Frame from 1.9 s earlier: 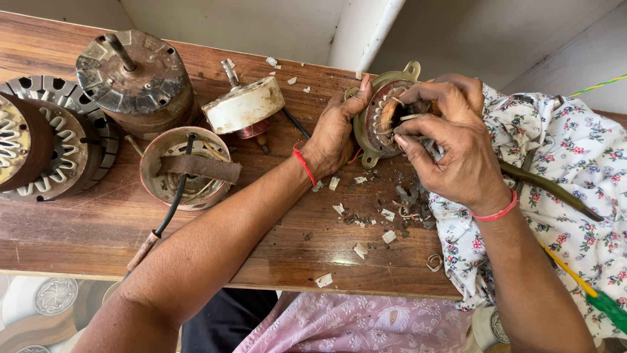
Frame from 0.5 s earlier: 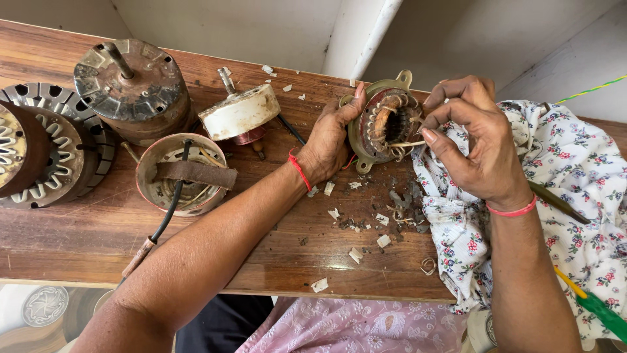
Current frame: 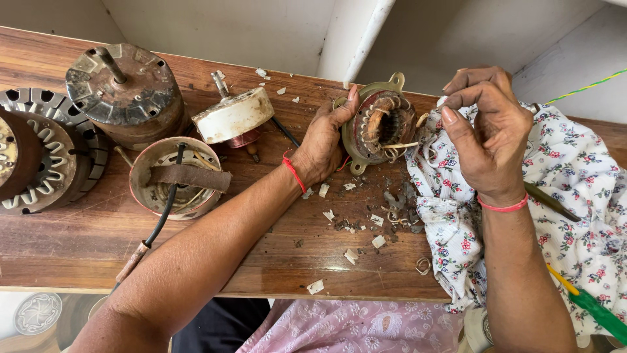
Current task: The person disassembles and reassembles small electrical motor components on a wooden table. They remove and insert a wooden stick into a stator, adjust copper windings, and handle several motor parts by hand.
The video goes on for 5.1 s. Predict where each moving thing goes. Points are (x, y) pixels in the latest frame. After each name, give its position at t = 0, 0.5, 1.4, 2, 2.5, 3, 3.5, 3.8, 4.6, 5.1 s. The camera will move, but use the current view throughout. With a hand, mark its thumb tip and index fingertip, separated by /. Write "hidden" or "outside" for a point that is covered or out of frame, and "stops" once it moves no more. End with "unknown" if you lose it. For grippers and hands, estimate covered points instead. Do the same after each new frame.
copper-wound stator in olive-green housing: (379, 123) (380, 122) (370, 117) stops
left hand: (356, 97)/(352, 95) (354, 95)/(354, 94) (333, 86)/(363, 89) (334, 87)/(361, 89) (334, 84)/(361, 91) (334, 86)/(360, 89) (333, 84)/(362, 92) (333, 84)/(360, 90) (323, 81)/(361, 90) (325, 83)/(360, 86)
right hand: (445, 113)/(447, 114) (450, 114)/(451, 112) (410, 129)/(410, 137) (420, 123)/(418, 130) (417, 131)/(418, 135) (414, 133)/(416, 140) (420, 129)/(425, 134) (429, 124)/(432, 131) (415, 141)/(420, 139) (394, 139)/(400, 143)

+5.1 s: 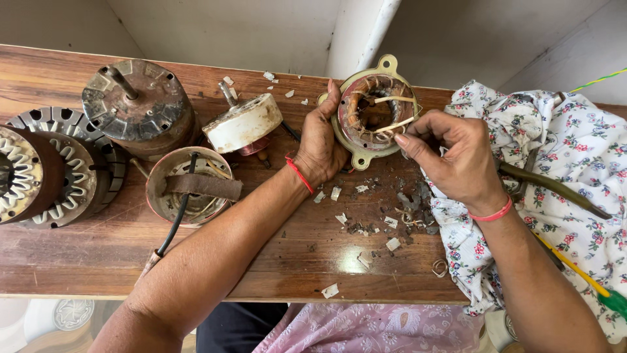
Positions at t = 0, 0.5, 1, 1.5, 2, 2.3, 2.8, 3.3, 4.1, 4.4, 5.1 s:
left hand: (329, 84)/(366, 85) (330, 82)/(366, 85) (332, 83)/(366, 87) (329, 84)/(368, 86) (328, 85)/(368, 86) (330, 85)/(368, 88) (340, 86)/(361, 89) (352, 92)/(358, 94) (341, 86)/(368, 89) (343, 85)/(363, 91) (360, 93)/(376, 89)
right hand: (400, 139)/(407, 143) (408, 146)/(412, 152) (417, 125)/(425, 128) (393, 146)/(402, 130) (396, 135)/(407, 138) (387, 148)/(402, 142) (403, 132)/(415, 134) (404, 135)/(414, 132) (393, 149)/(399, 142) (405, 132)/(417, 130) (386, 145)/(393, 133)

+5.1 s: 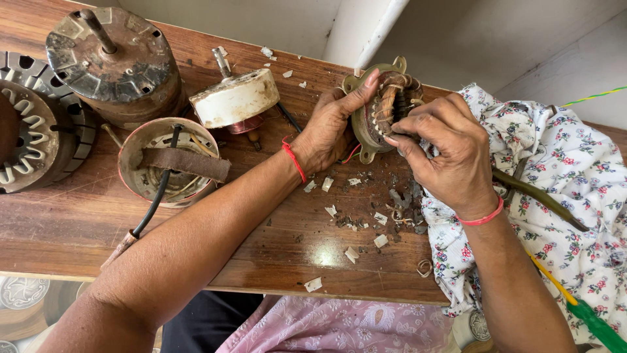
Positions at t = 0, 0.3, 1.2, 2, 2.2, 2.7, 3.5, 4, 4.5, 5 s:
left hand: (369, 80)/(383, 78) (377, 87)/(386, 84) (381, 87)/(387, 92) (370, 87)/(382, 87) (369, 87)/(380, 89) (366, 81)/(369, 88) (366, 80)/(365, 86) (368, 79)/(380, 84) (368, 80)/(370, 88) (369, 81)/(376, 86)
right hand: (390, 139)/(400, 127) (392, 136)/(406, 129) (400, 136)/(409, 133) (417, 112)/(421, 115) (411, 120)/(421, 117) (422, 120)/(422, 113) (407, 123)/(409, 116) (413, 122)/(414, 122) (416, 129)/(420, 122) (416, 121)/(423, 119)

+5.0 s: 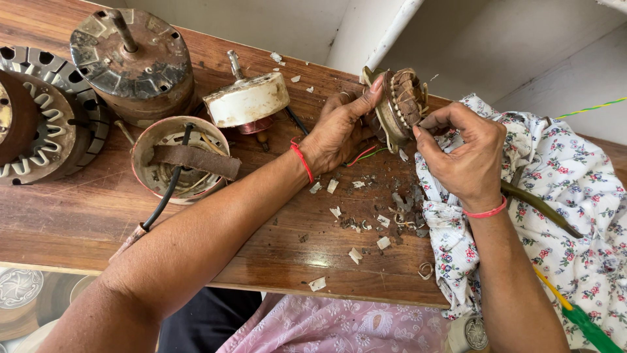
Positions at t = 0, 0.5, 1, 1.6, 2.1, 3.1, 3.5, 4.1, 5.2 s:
left hand: (375, 87)/(381, 92) (376, 86)/(378, 93) (374, 84)/(377, 94) (376, 85)/(376, 93) (365, 81)/(387, 87) (357, 66)/(383, 88) (379, 119)/(385, 108) (377, 95)/(380, 86) (377, 97)/(379, 87)
right hand: (420, 126)/(427, 125) (420, 129)/(428, 128) (418, 128)/(430, 120) (420, 128)/(428, 123) (457, 116)/(454, 111) (413, 130)/(421, 116) (417, 129)/(426, 122) (429, 120)/(433, 113) (422, 131)/(433, 118)

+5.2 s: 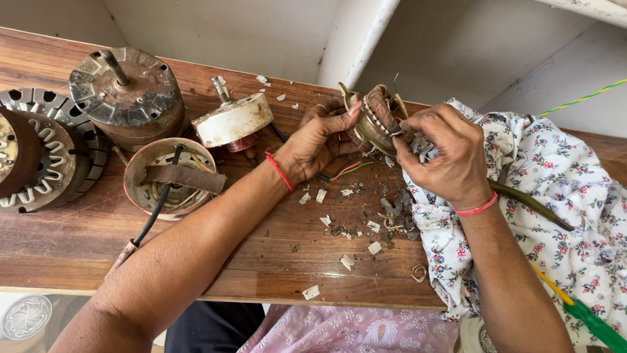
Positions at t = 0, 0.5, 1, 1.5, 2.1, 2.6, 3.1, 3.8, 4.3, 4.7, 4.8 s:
right hand: (398, 138)/(406, 126) (396, 137)/(407, 127) (399, 129)/(405, 125) (398, 131)/(402, 124) (400, 127)/(403, 124) (398, 127)/(403, 125) (401, 126)/(403, 126) stops

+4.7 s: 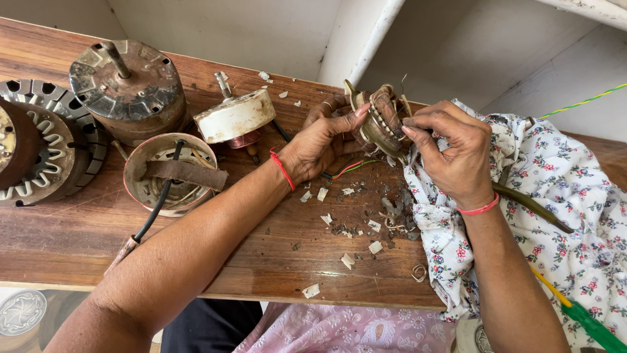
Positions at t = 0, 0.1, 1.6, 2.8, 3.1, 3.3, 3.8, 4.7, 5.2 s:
left hand: (362, 113)/(357, 99) (361, 113)/(356, 100) (361, 111)/(359, 101) (357, 101)/(360, 98) (353, 95)/(362, 96) (347, 98)/(357, 100) stops
right hand: (407, 128)/(406, 123) (409, 127)/(407, 121) (405, 134)/(407, 125) (403, 130)/(407, 126) (400, 131)/(407, 130) (423, 112)/(424, 107) (393, 138)/(402, 126) (392, 134)/(403, 128) (400, 137)/(403, 128)

